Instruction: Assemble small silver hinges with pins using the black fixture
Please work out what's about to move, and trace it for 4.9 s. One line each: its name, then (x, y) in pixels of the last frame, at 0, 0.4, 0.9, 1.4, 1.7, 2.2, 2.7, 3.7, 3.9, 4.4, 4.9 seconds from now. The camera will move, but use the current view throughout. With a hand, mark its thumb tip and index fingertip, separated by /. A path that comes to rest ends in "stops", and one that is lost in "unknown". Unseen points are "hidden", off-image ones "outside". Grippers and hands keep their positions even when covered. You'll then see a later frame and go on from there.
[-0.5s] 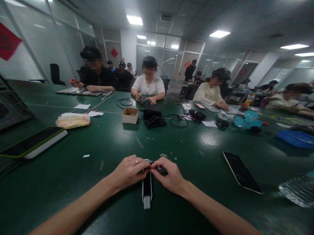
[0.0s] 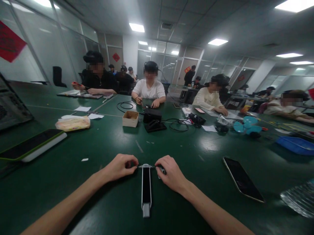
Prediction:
left hand: (135, 167)/(137, 166) (137, 168)/(139, 167) (140, 169)/(141, 165) stops
right hand: (158, 167)/(155, 166) (156, 168)/(154, 167) (157, 168)/(154, 168) (157, 168)/(154, 167) (157, 168)/(154, 167) (157, 168)/(154, 168) (163, 162)/(161, 160) (171, 163)/(171, 165) (171, 162)/(171, 164) (173, 162)/(171, 166) (172, 160)/(169, 159)

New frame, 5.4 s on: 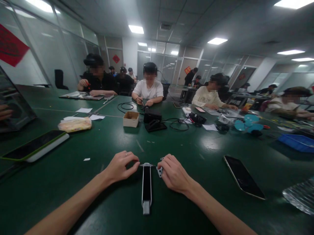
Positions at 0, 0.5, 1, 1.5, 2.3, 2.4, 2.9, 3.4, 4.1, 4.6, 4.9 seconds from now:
small metal nut: (158, 166) (152, 169) (147, 167) (140, 163) (141, 165) stops
small metal nut: hidden (154, 169) (153, 170) (161, 162) (156, 164) stops
left hand: (138, 161)/(138, 162) (150, 173)/(153, 170) (145, 168)/(148, 166) (137, 166)/(138, 164) (139, 166)/(141, 165) stops
right hand: (163, 169)/(159, 171) (154, 171)/(158, 174) (156, 171)/(155, 171) (162, 164)/(161, 168) (160, 167)/(157, 166) (159, 167)/(156, 166) stops

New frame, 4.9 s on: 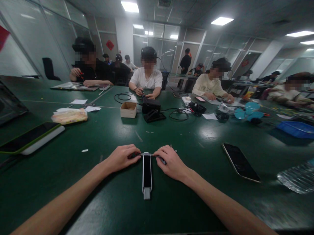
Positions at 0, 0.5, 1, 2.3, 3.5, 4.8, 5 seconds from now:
right hand: (158, 158)/(153, 157) (157, 159)/(153, 157) (158, 158)/(152, 157) (155, 156)/(154, 156) (169, 148)/(166, 147) (169, 149)/(166, 150) (170, 149)/(167, 150)

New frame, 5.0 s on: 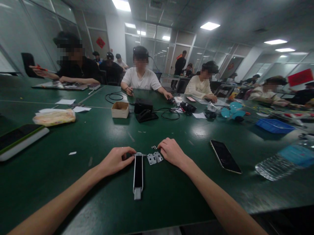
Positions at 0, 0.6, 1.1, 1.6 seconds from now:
right hand: (161, 148)/(158, 149) (161, 148)/(158, 147) (162, 147)/(158, 144) (153, 152)/(149, 151)

